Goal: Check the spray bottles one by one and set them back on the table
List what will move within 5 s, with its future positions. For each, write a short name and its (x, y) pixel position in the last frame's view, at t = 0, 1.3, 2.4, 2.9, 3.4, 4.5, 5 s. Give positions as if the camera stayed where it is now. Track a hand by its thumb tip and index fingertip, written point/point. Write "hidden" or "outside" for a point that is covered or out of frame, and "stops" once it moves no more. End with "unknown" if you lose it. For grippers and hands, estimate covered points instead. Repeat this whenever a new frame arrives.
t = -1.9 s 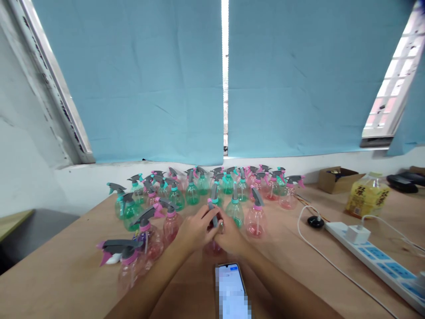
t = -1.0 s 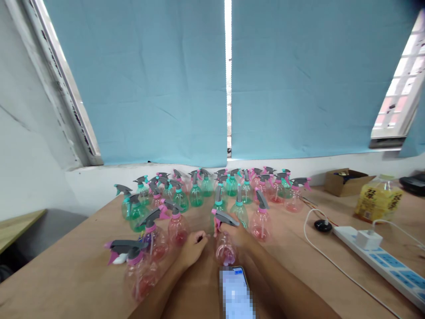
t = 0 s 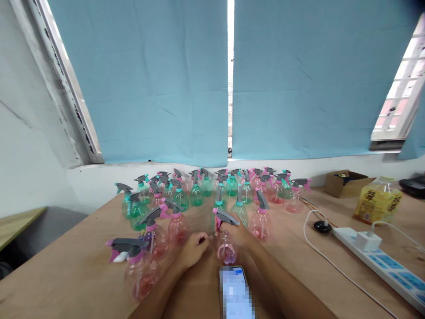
pink spray bottle with grey head: (226, 243) (225, 241) (201, 216) (196, 212) stops
green spray bottle with grey head: (219, 206) (219, 206) (219, 206) (219, 206) (223, 208) (227, 233) (227, 235)
left hand: (212, 237)/(206, 248) (212, 246)/(204, 254) (205, 236)/(208, 240) (205, 231)/(204, 218) (223, 214)/(210, 196) (218, 234)/(217, 232) (214, 236)/(213, 246)
right hand: (221, 229)/(217, 227) (219, 223)/(215, 217) (199, 222)/(202, 198) (217, 233)/(212, 216) (231, 225)/(226, 219) (219, 221)/(210, 214) (221, 222)/(212, 219)

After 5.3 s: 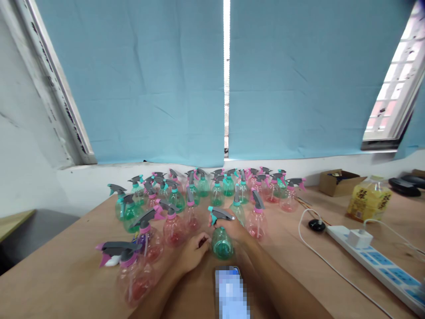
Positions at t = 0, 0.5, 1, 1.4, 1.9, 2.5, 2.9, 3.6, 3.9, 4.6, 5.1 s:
green spray bottle with grey head: (222, 238) (222, 240) (222, 240) (221, 239) (213, 219) (209, 213) stops
pale green spray bottle with grey head: (237, 212) (237, 212) (237, 212) (237, 212) (237, 212) (237, 212) (234, 216) (231, 222) (227, 234) (224, 240) (223, 244)
left hand: (211, 240)/(210, 248) (212, 240)/(210, 249) (211, 241)/(210, 249) (209, 242)/(210, 248) (212, 246)/(216, 247) (210, 245)/(213, 232) (211, 243)/(214, 235) (212, 243)/(214, 236) (212, 243)/(215, 243) (211, 243)/(214, 247) (210, 244)/(213, 248)
right hand: (217, 224)/(207, 219) (217, 225)/(207, 219) (218, 226)/(207, 222) (216, 224)/(208, 219) (212, 215)/(213, 199) (205, 214)/(215, 197) (224, 201)/(229, 187) (229, 206)/(233, 193) (223, 219)/(216, 212) (219, 226)/(209, 225) (218, 230)/(209, 230)

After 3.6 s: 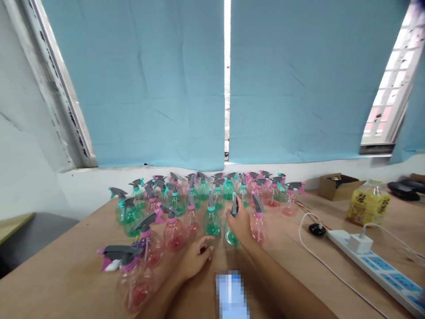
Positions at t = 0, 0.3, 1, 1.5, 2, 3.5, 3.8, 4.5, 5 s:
pale green spray bottle with grey head: (232, 226) (228, 238) (224, 244) (223, 248) (223, 248) (231, 229) (231, 221) stops
left hand: (213, 247)/(215, 240) (213, 248)/(216, 247) (212, 247)/(214, 252) (211, 248)/(214, 252) (212, 248)/(213, 254) (212, 247)/(215, 242) stops
right hand: (229, 210)/(234, 196) (224, 222)/(217, 215) (220, 229)/(210, 229) (219, 234)/(210, 234) (219, 234)/(210, 232) (228, 219)/(234, 204) (230, 216)/(235, 202) (253, 209)/(259, 199) (252, 213)/(254, 201)

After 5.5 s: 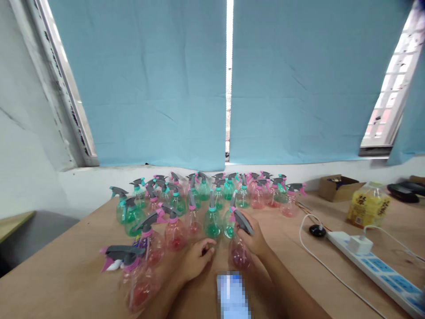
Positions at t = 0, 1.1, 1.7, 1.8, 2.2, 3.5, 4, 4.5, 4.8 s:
pink spray bottle with grey head: (240, 245) (226, 247) (226, 247) (226, 247) (226, 246) (260, 243) (266, 226) stops
pink spray bottle with grey head: (137, 282) (137, 282) (137, 282) (137, 282) (137, 282) (137, 282) (136, 277) (163, 275) (198, 253)
right hand: (238, 229)/(233, 215) (221, 234)/(214, 228) (221, 233)/(215, 230) (220, 233)/(213, 228) (221, 233)/(215, 231) (257, 226)/(255, 217) (264, 218)/(265, 212) (261, 239)/(270, 230) (220, 241)/(217, 223)

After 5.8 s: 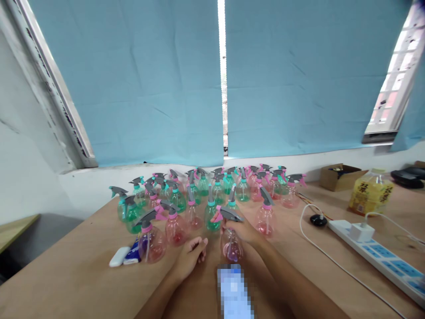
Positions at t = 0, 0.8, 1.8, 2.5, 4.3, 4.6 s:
pink spray bottle with grey head: (230, 240) (228, 241) (228, 243) (228, 243) hidden (130, 281)
right hand: (224, 227)/(216, 218) (223, 228)/(215, 225) (223, 229)/(216, 227) (223, 229)/(216, 225) (217, 228)/(206, 230) (218, 227)/(207, 227)

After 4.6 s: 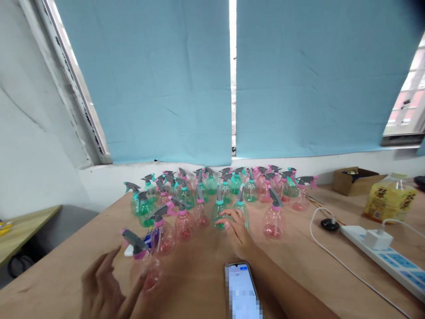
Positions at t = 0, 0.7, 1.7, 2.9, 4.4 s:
pink spray bottle with grey head: (163, 234) (164, 236) (234, 233) (236, 239) (235, 240)
right hand: (227, 224)/(216, 223) (230, 222)/(217, 222) (231, 223)/(226, 206) (230, 227)/(222, 222) (229, 225)/(221, 220)

